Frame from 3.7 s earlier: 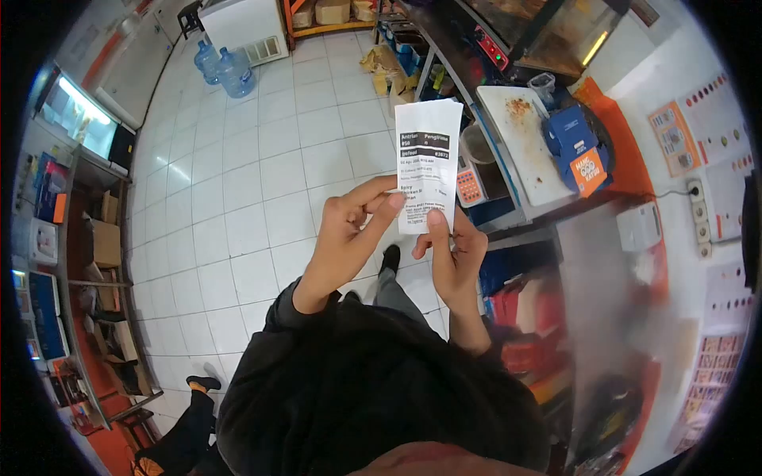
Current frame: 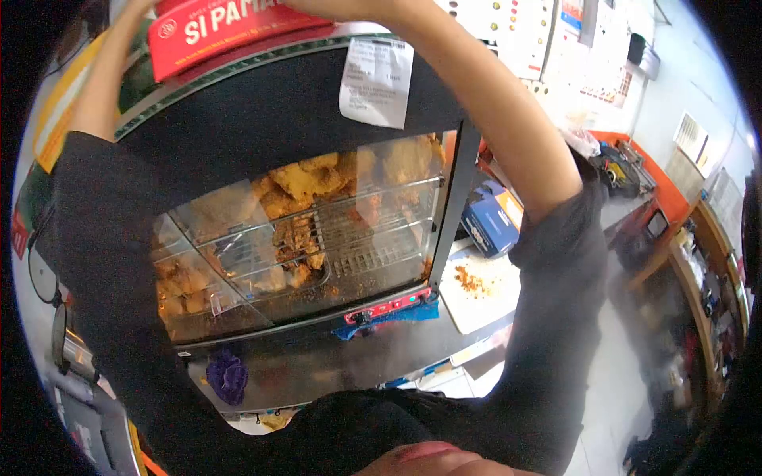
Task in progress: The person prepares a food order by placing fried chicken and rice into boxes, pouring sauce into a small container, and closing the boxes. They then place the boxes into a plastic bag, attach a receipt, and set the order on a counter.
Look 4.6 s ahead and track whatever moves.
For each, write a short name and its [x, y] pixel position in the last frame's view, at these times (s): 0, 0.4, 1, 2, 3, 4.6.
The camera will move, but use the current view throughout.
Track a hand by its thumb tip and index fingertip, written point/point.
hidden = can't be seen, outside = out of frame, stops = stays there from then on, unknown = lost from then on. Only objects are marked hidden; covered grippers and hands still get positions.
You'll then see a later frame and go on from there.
red and white takeaway box: [232, 18] outside [440, 395] [383, 417] [447, 459] [408, 327]

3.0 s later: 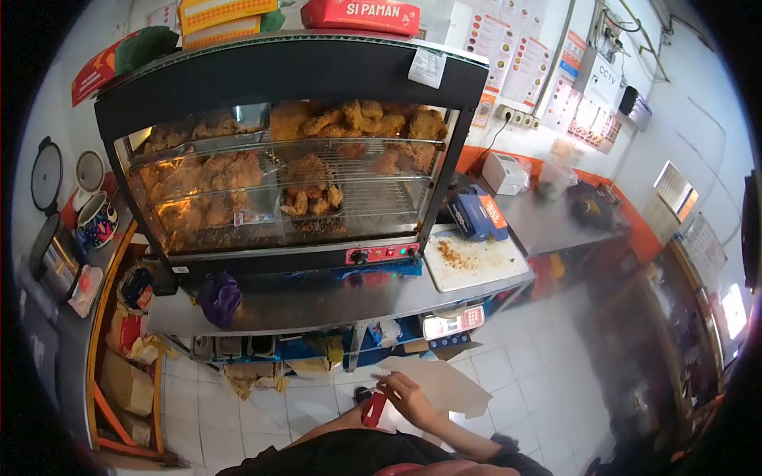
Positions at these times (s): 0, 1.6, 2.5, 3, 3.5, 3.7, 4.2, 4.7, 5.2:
red and white takeaway box: [423, 396] [398, 271] stops
red and white takeaway box: hidden [358, 12] [465, 5] [555, 264] [394, 427] [404, 429] [460, 429] [430, 412] [376, 398]
left hand: [393, 427]/[389, 395] outside/[367, 6] outside [505, 293]/[516, 285] [380, 418]/[375, 423] [385, 431]/[383, 438] [457, 424]/[470, 401] [403, 415]/[404, 406] [339, 408]/[352, 381]
right hand: [386, 385]/[381, 368] [448, 42]/[443, 40] outside [562, 316]/[583, 284] [407, 428]/[414, 429] [405, 444]/[411, 443] [484, 457]/[487, 447] [474, 425]/[494, 419] [367, 383]/[353, 370]

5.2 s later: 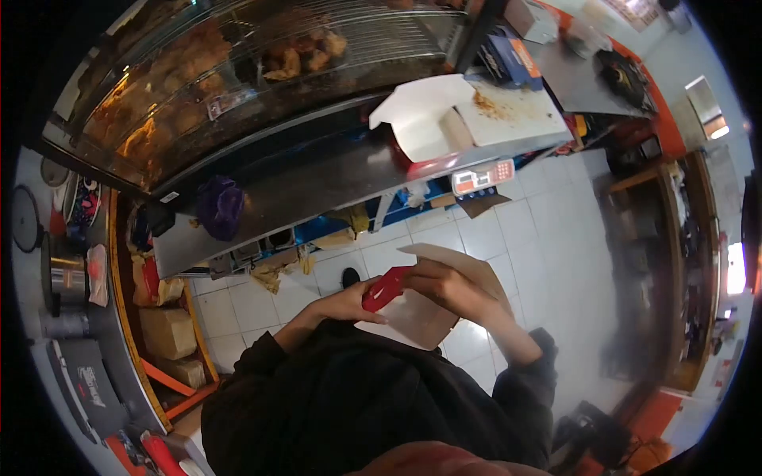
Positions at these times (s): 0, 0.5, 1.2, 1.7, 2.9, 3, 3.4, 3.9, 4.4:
red and white takeaway box: [426, 300] [368, 231] [319, 154] stops
fried chicken piece: hidden hidden hidden hidden hidden hidden outside [431, 113] [388, 29]
sliding glass warmer door: [363, 21] [363, 21] [363, 21] [366, 22] [280, 35] stops
left hand: [388, 322]/[394, 278] [345, 237]/[333, 209] [254, 190]/[241, 197] [450, 6]/outside [453, 107]/[449, 101] [432, 124]/[427, 119] [419, 146]/[417, 144] [412, 158]/[412, 148] [407, 157]/[405, 159]
right hand: [418, 291]/[400, 277] [349, 232]/[328, 225] [502, 115]/[500, 108] [434, 42]/[433, 46] [431, 7]/outside outside outside [429, 119]/[427, 104] [378, 45]/[389, 16]

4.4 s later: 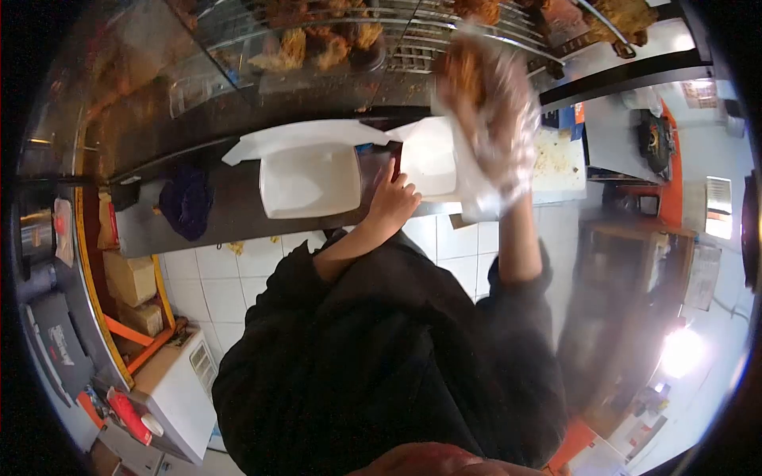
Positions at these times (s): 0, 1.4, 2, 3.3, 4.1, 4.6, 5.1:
red and white takeaway box: [433, 161] [445, 164] [441, 166] [450, 168] stops
fried chicken piece: [464, 74] outside [549, 18] [455, 175] stops
left hand: [413, 197]/[410, 197] [414, 201]/[407, 199] [412, 202]/[416, 196] [406, 220]/[414, 197] [309, 214]/[309, 204] [325, 211]/[323, 205] [302, 114]/[305, 79]
right hand: [438, 92]/[474, 47] outside [528, 22]/[560, 8] unknown

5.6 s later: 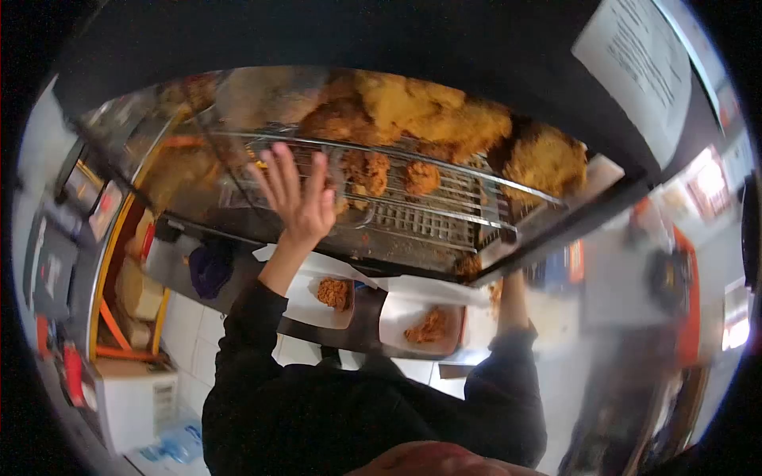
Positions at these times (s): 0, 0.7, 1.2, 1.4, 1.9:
sliding glass warmer door: [327, 178] [419, 181] hidden hidden hidden
left hand: [326, 187]/[315, 149] [500, 271]/[529, 238] [154, 361]/[159, 355] [112, 355]/[111, 346] [60, 300]/[61, 297]
right hand: [502, 225]/[499, 225] [569, 259]/[573, 245] [194, 262]/[205, 248] [116, 256]/[117, 236] [66, 216]/[68, 205]

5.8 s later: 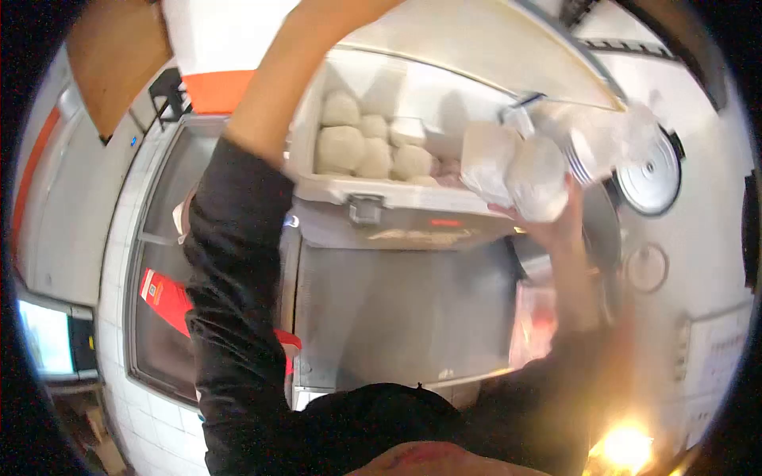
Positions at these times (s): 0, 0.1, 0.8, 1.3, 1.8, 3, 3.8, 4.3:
paper-wrapped rice ball: hidden [537, 248] outside outside outside outside outside outside
paper-wrapped rice ball: hidden [586, 280] outside outside outside hidden outside outside

